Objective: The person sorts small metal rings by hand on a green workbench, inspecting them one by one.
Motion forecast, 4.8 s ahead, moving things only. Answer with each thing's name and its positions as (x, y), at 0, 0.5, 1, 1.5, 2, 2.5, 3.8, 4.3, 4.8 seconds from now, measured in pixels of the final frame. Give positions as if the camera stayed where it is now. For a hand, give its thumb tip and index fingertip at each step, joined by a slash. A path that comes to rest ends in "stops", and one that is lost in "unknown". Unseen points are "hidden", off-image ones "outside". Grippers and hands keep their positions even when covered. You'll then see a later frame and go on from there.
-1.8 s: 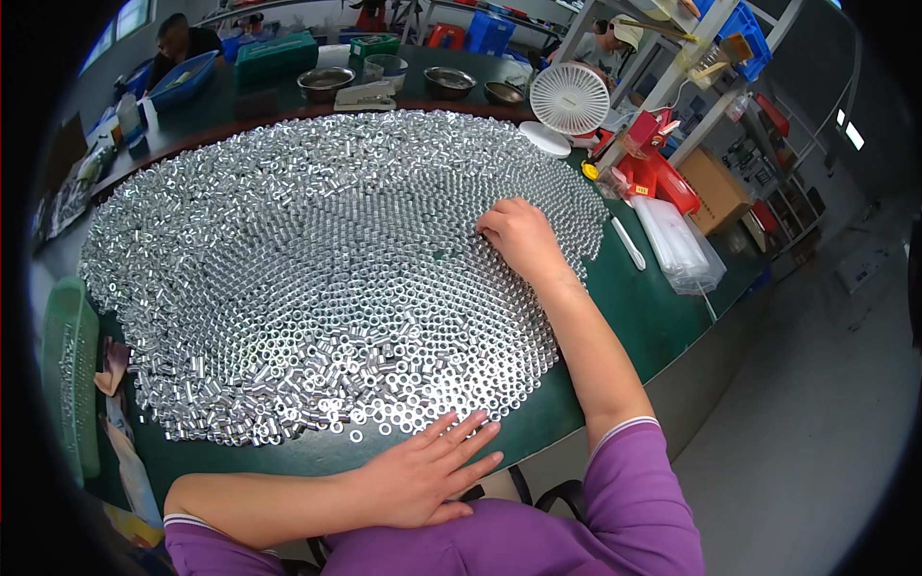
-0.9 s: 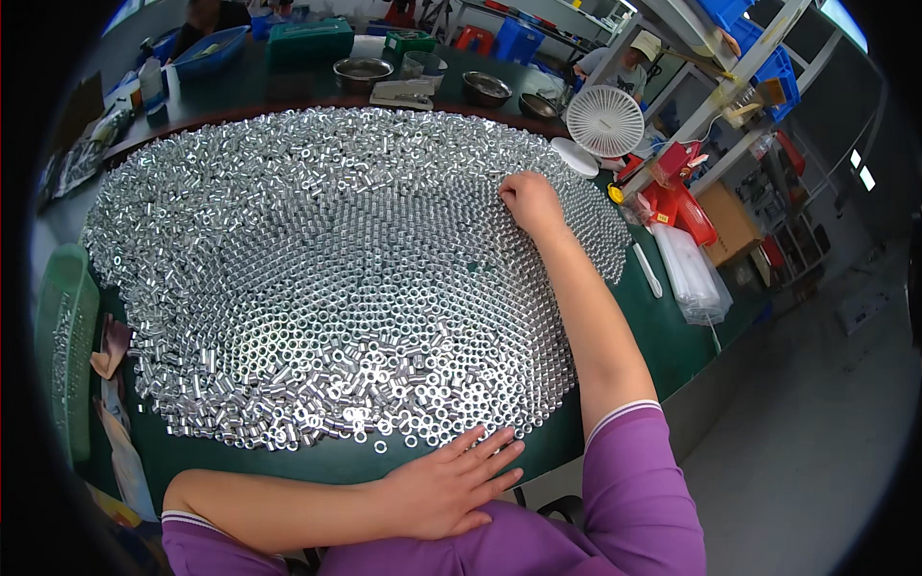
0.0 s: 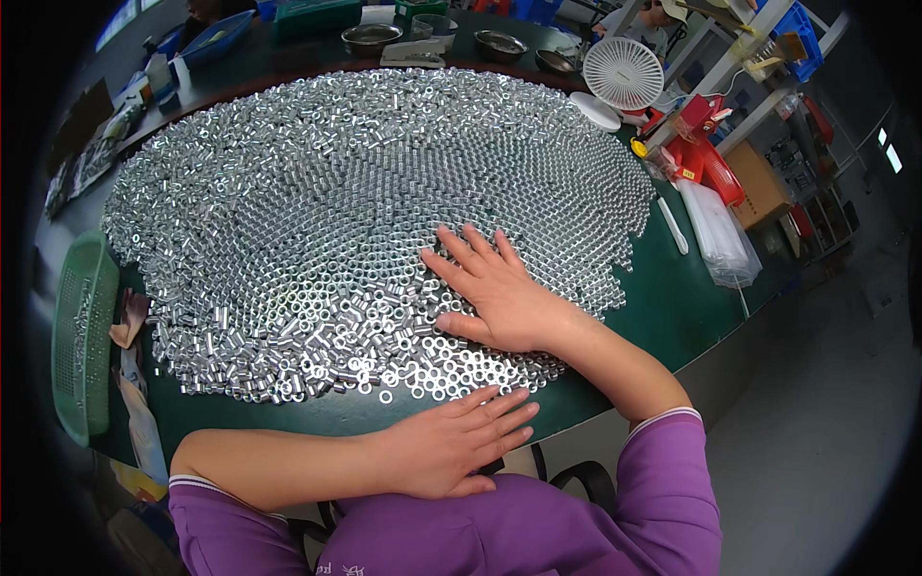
batch of small silver metal rings: (468, 328) (448, 359) (454, 345) (446, 355) (439, 344) (433, 351) (410, 355) (407, 340) (421, 356)
right hand: (436, 334)/(418, 260) (414, 385)/(381, 305) (422, 376)/(395, 292) (415, 385)/(383, 294) (405, 375)/(372, 290) (395, 380)/(357, 295) (367, 400)/(316, 318) (366, 373)/(320, 305) (377, 395)/(331, 325)

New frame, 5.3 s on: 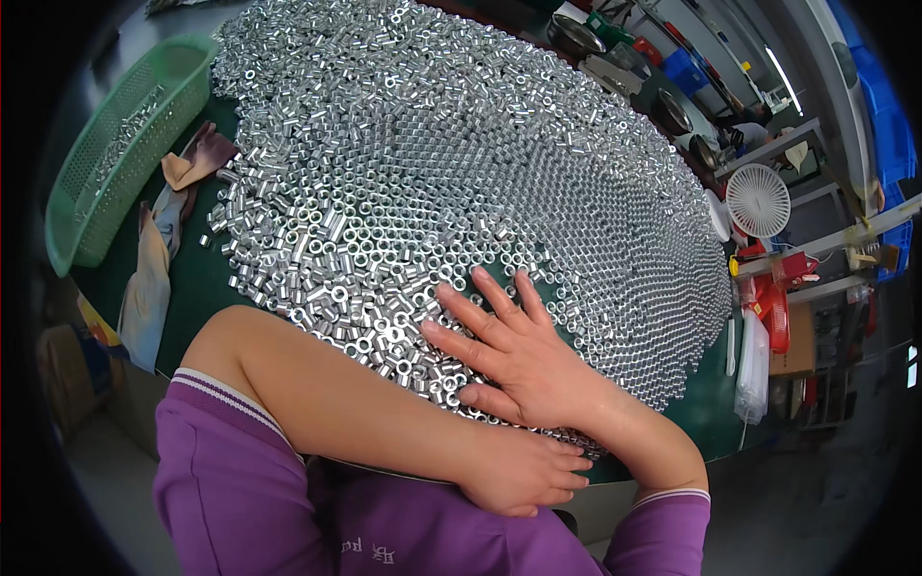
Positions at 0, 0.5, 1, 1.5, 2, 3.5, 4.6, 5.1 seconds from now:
batch of small silver metal rings: (487, 367) (490, 342) (492, 314) (498, 366) (504, 345) (495, 345) (487, 366) (487, 366)

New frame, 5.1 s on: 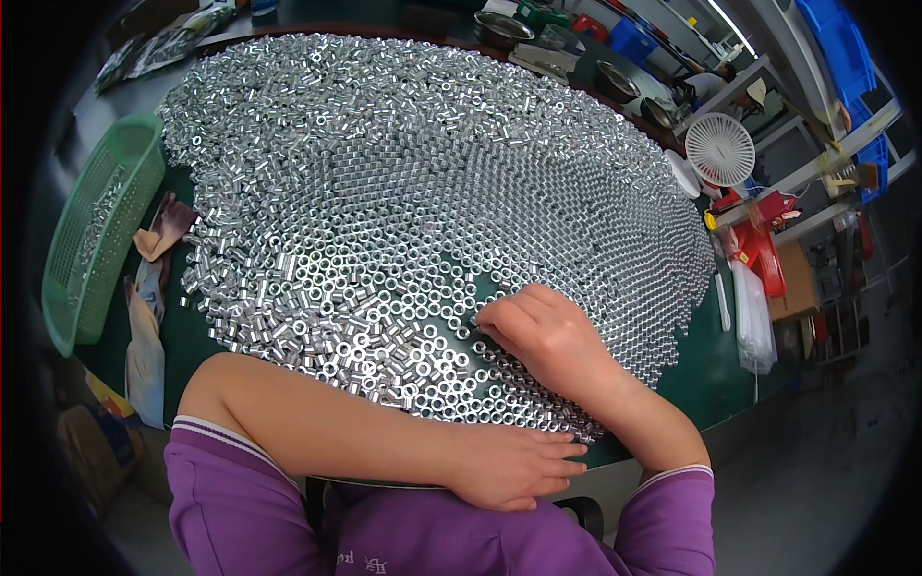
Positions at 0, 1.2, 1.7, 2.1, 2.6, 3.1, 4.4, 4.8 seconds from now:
batch of small silver metal rings: (475, 367) (475, 367) (475, 367) (475, 367) (475, 367) (475, 367) (545, 343) (575, 349)
right hand: (494, 334)/(491, 322) (482, 289)/(482, 271) (500, 306)/(496, 292) (508, 326)/(505, 313) (515, 334)/(516, 320) (557, 381)/(559, 369) (566, 413)/(554, 366) (584, 423)/(594, 361)

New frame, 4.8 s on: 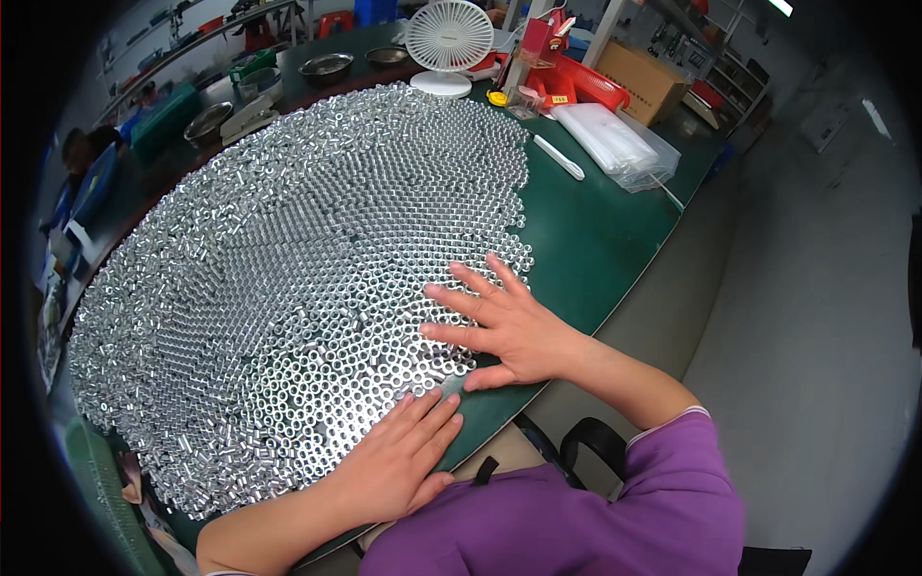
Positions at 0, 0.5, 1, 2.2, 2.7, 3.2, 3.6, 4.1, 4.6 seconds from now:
batch of small silver metal rings: (439, 320) (460, 284) (465, 253) (436, 331) (436, 312) (460, 278) (456, 279) (456, 279) (414, 331)
right hand: (466, 393)/(425, 335) (479, 300)/(457, 252) (484, 247)/(470, 198) (450, 400)/(415, 337) (444, 347)/(406, 303) (465, 291)/(439, 241) (504, 272)/(499, 259) (448, 336)/(440, 325) (412, 374)/(379, 342)

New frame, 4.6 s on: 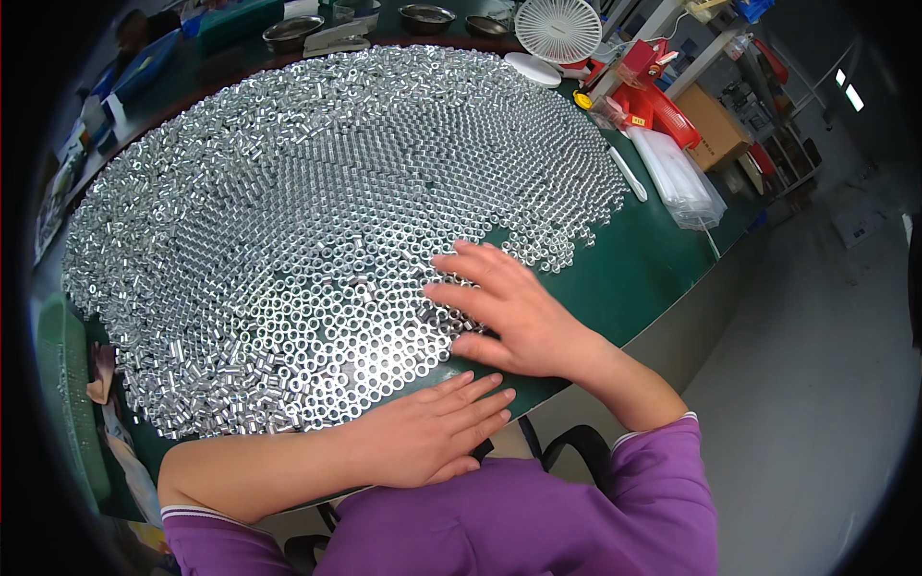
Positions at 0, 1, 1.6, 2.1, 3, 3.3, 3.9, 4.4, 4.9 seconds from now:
batch of small silver metal rings: (461, 295) hidden (436, 289) stops

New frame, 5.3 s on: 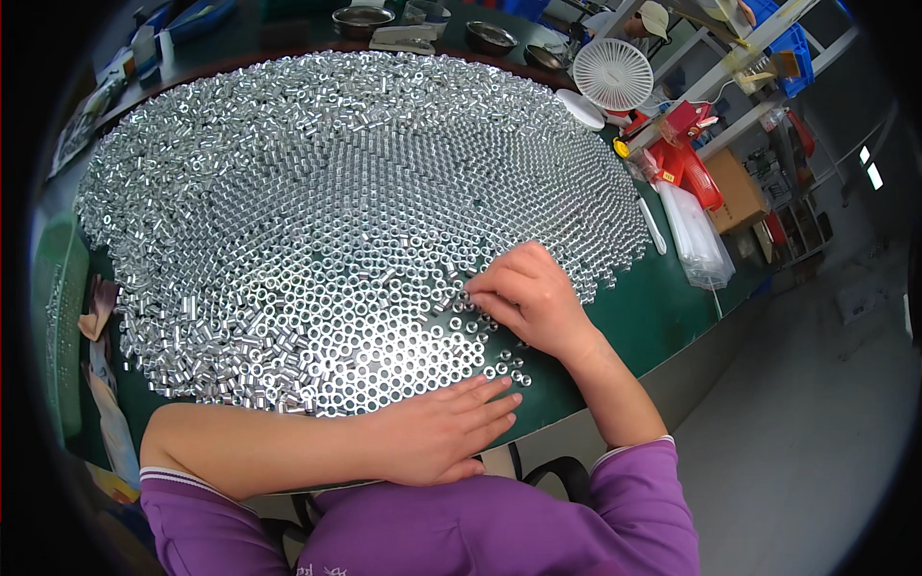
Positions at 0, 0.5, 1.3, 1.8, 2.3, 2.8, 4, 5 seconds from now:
small silver metal ring: hidden hidden hidden (465, 216) (481, 198) (477, 203) hidden hidden
right hand: (479, 302)/(474, 290) (472, 275)/(476, 265) (462, 276)/(464, 267) (476, 225)/(472, 208) (490, 203)/(487, 190) (488, 209)/(481, 196) (532, 280)/(535, 258) (489, 323)/(476, 275)

